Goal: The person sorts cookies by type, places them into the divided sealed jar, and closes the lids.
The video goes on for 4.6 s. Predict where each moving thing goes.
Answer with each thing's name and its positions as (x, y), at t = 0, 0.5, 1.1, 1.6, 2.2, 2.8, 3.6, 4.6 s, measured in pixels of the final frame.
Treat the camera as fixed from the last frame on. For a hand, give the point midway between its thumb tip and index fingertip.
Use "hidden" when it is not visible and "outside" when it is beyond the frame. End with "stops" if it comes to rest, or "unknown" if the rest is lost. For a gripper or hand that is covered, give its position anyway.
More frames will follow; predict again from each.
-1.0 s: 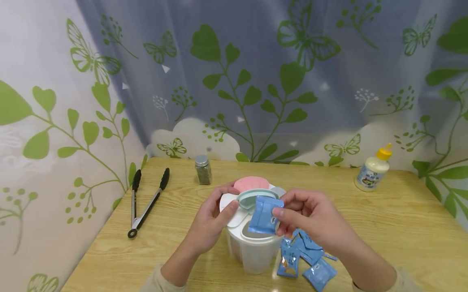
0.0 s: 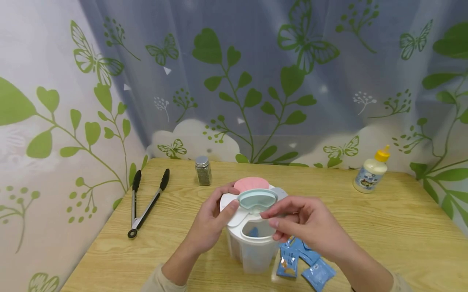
blue cookie packet: (310, 240) (310, 240) (310, 240) (310, 240) (310, 240) (308, 237) (313, 238) (318, 229)
right hand: (269, 216) (293, 212) (315, 214) (314, 216) (306, 223) (302, 229) (305, 224) (312, 215)

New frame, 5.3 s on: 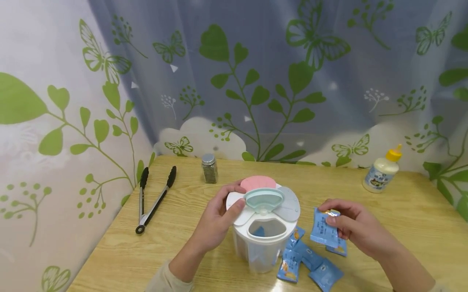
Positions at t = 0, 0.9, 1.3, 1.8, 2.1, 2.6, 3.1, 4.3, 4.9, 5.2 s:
blue cookie packet: (325, 228) (288, 213) (278, 210) (267, 217) (263, 227) hidden hidden hidden hidden hidden
right hand: (320, 212) (290, 202) (280, 202) (273, 209) (275, 214) (290, 217) (309, 217) (327, 228) stops

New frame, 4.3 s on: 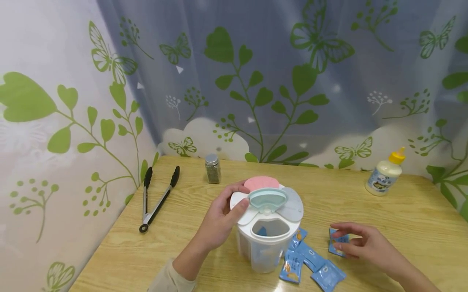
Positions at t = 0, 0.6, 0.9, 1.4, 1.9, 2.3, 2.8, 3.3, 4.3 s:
blue cookie packet: (338, 243) (340, 241) (338, 242) (336, 241) (333, 239) (330, 237) (324, 225) (299, 213) hidden
right hand: (329, 230) (329, 233) (329, 233) (329, 227) (326, 225) (324, 223) (319, 211) (298, 201) (283, 206)

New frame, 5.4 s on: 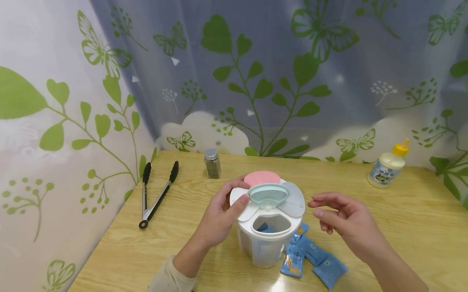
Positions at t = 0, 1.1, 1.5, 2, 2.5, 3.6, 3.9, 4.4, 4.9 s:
blue cookie packet: (299, 233) (299, 232) (300, 234) (303, 228) (308, 220) (326, 205) (303, 202) (276, 216) (269, 229)
right hand: (309, 202) (295, 219) (293, 223) (297, 224) (300, 212) (322, 197) (304, 195) (281, 209) (282, 213)

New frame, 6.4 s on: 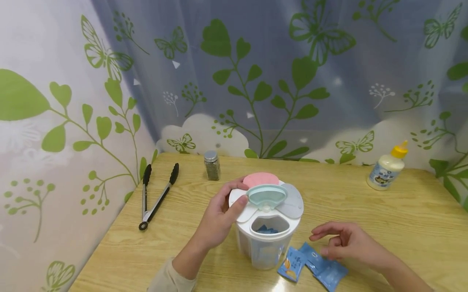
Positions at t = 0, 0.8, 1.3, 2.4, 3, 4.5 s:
blue cookie packet: (312, 258) (311, 257) (315, 254) (323, 243) (296, 224) (272, 229)
blue cookie packet: (331, 274) (345, 281) stops
right hand: (314, 237) (305, 248) (308, 242) (320, 229) (297, 210) (286, 211)

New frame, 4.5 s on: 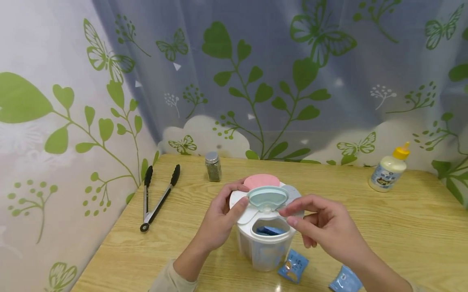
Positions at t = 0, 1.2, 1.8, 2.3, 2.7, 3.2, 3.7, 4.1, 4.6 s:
blue cookie packet: (293, 266) (293, 266) (293, 266) (294, 266) (298, 262) (306, 253) (316, 249) (315, 235) (285, 210)
right hand: (287, 213) (306, 232) (293, 246) (290, 253) (297, 248) (307, 237) (320, 232) (319, 218) (292, 201)

